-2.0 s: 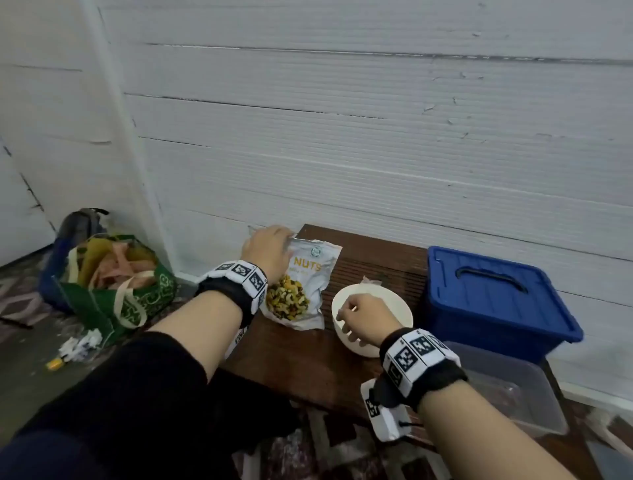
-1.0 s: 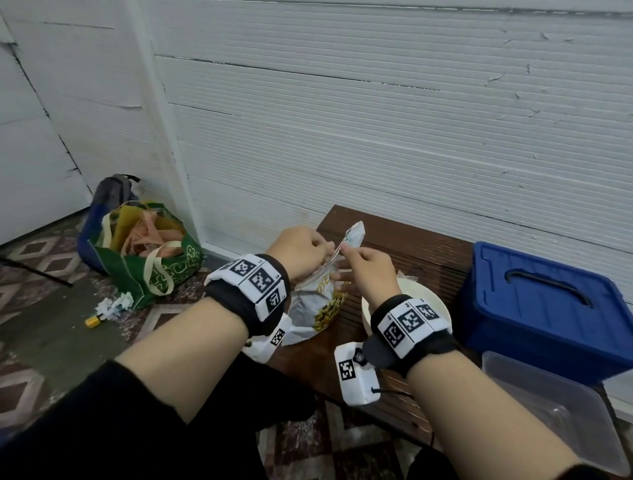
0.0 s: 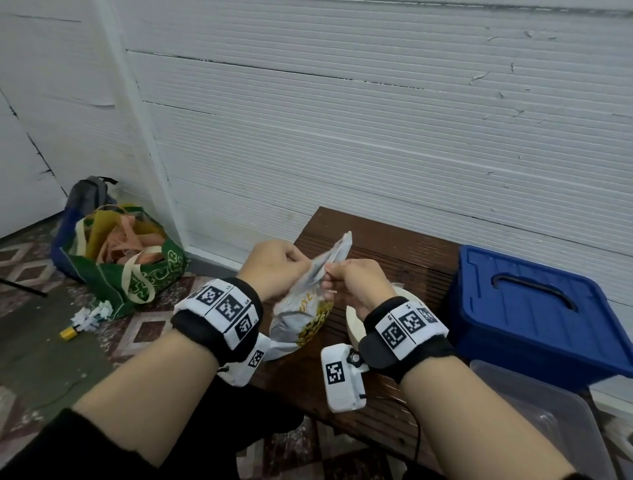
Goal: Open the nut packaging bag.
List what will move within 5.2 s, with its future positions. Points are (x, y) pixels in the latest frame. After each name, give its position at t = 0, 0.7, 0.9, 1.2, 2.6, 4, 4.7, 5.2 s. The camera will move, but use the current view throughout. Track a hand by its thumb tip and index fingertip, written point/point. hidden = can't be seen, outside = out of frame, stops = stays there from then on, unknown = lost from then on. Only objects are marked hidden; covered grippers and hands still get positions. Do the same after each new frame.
left hand: (306, 264)/(306, 273) (313, 240)/(303, 241) (303, 244)/(301, 245) (303, 253)/(299, 251) (298, 249)/(272, 250) (294, 246)/(287, 248) (304, 252)/(288, 249) (284, 258)/(277, 256)
right hand: (326, 271)/(323, 276) (336, 236)/(339, 231) (335, 242)/(338, 240) (332, 258)/(344, 254) (319, 253)/(324, 234) (327, 266)/(336, 264) (324, 245)/(326, 236) (322, 255)/(328, 244)

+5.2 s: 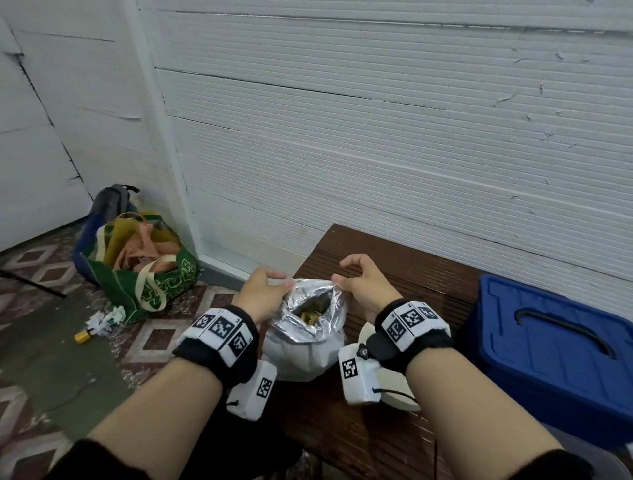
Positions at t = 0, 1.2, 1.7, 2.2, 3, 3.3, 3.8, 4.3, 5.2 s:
white foil mixed nuts bag: (307, 332) (316, 330) (314, 333) (315, 326) (314, 334) (312, 335) (312, 335) (313, 334) (319, 341)
left hand: (292, 281)/(285, 279) (290, 284)/(288, 278) (304, 295)/(308, 297) (291, 288)/(294, 289) (297, 295)/(282, 286) (293, 335)/(307, 292) (303, 319)/(311, 292) (305, 301)/(317, 290) (311, 291)/(319, 274)
right hand: (332, 281)/(339, 270) (357, 294)/(358, 289) (339, 308)/(335, 300) (355, 302)/(357, 291) (339, 292)/(336, 296) (334, 326)/(334, 297) (339, 312)/(332, 293) (351, 318)/(340, 286) (372, 390)/(370, 380)

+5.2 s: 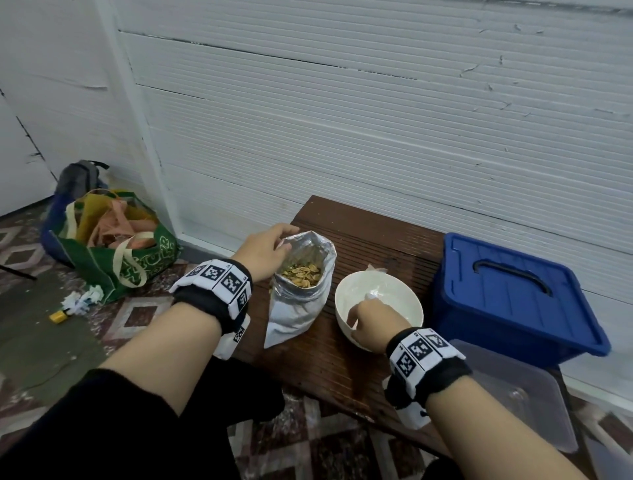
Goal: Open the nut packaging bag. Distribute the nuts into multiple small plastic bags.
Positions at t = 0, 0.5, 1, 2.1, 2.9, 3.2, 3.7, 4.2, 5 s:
white foil mixed nuts bag: (300, 290) (300, 295) (301, 296) (300, 294) (303, 297) (308, 275) stops
metal spoon: (372, 296) (377, 312) (383, 329) (322, 258) (327, 249) stops
clear plastic tub: (516, 394) (516, 394) (516, 394) (516, 394) (516, 394) (524, 405) (486, 390) (434, 352) (434, 352)
left hand: (291, 244)/(298, 230) (293, 254)/(291, 232) (298, 259)/(294, 234) (288, 244)/(299, 239) (303, 244)/(300, 230) (352, 245)/(357, 238) (360, 251)/(368, 242) (361, 246)/(369, 235) (371, 259)/(380, 246)
right hand: (349, 331)/(347, 325) (355, 318)/(357, 322) (407, 346)/(402, 334) (327, 244)/(329, 247) (439, 332)/(445, 326) (453, 368)/(446, 369) (424, 353)/(420, 357) (393, 341)/(401, 323) (390, 317)/(383, 318)

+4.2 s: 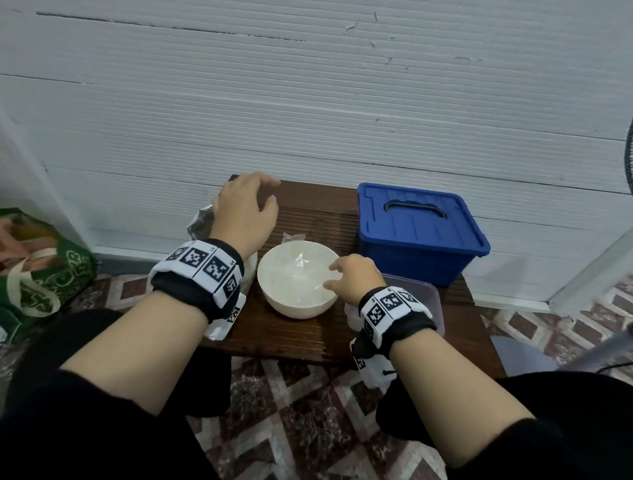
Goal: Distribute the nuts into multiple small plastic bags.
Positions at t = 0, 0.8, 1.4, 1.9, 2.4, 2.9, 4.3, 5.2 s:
white foil mixed nuts bag: (202, 228) (202, 228) (202, 228) (202, 228) (202, 228) (202, 228) (222, 243) (238, 250)
metal spoon: (242, 208) (242, 208) (242, 208) (242, 208) (242, 208) (242, 208) (242, 208) (256, 206)
small clear plastic bag: hidden hidden (315, 232) (308, 230) (313, 234) (312, 231) (214, 192) (229, 196)
left hand: (271, 196)/(277, 185) (282, 206)/(290, 193) (324, 246)/(288, 206) (328, 253)/(308, 214) (324, 261)/(310, 223) (333, 254)/(320, 217) (227, 192)/(221, 194) (243, 195)/(234, 193)
right hand: (324, 283)/(330, 267) (318, 263)/(312, 266) (339, 239)/(335, 223) (313, 222)/(313, 237) (326, 227)/(327, 238) (323, 225)/(327, 239) (242, 236)/(243, 254) (255, 203)/(258, 206)

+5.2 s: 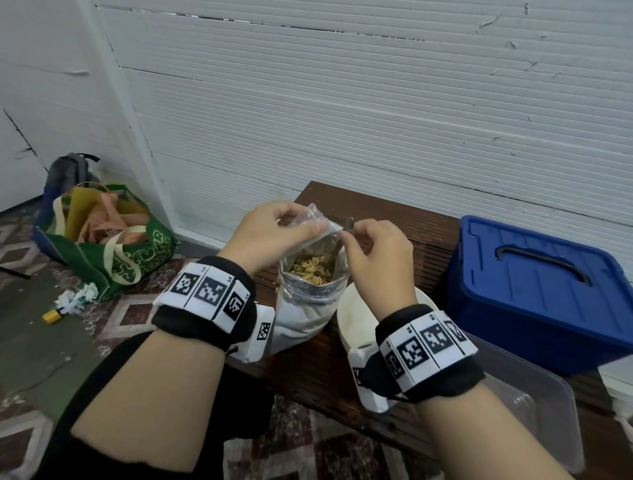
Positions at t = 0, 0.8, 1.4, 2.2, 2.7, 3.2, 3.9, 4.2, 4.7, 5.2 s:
metal spoon: (341, 238) (366, 249) (380, 226) (374, 210) (375, 201) (357, 229) (351, 252) (361, 250) (390, 223) (366, 225)
small clear plastic bag: (313, 222) (310, 231) (308, 246) (317, 237) (313, 230) (308, 228) (313, 233) (311, 232) (315, 247) (319, 251)
left hand: (329, 224)/(318, 219) (328, 238)/(317, 224) (327, 263)/(321, 240) (334, 245)/(325, 232) (330, 240)/(318, 228) (328, 230)/(313, 220) (333, 239)/(319, 225) (329, 238)/(316, 229) (324, 254)/(314, 237) (334, 265)/(328, 237)
right hand: (340, 234)/(344, 237) (388, 233)/(370, 237) (422, 205)/(400, 202) (405, 190)/(387, 192) (410, 182)/(393, 181) (383, 205)/(366, 210) (366, 234)/(353, 242) (390, 230)/(373, 231) (440, 198)/(420, 195) (401, 200)/(382, 201)

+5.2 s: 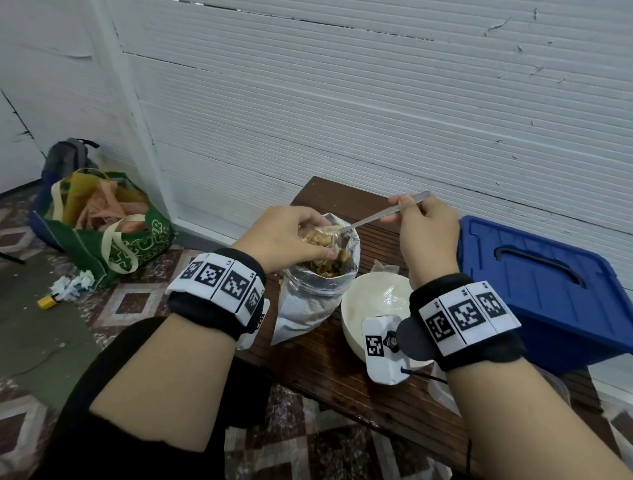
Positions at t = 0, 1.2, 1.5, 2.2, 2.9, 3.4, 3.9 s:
metal spoon: (372, 219) (342, 239) (362, 240) (397, 221) (365, 213) (362, 201) (392, 183)
small clear plastic bag: (324, 243) (311, 223) (315, 225) (314, 227) (320, 239) (317, 233) (309, 217)
left hand: (339, 258)/(334, 230) (329, 230)/(317, 221) (332, 232)/(318, 226) (327, 236)/(316, 226) (340, 252)/(332, 228) (338, 244)/(327, 225) (327, 224)/(313, 213)
right hand: (407, 196)/(388, 197) (348, 229)/(340, 237) (379, 220)/(362, 229) (451, 196)/(429, 199) (396, 190)/(379, 193) (388, 179)/(371, 180) (446, 158)/(426, 161)

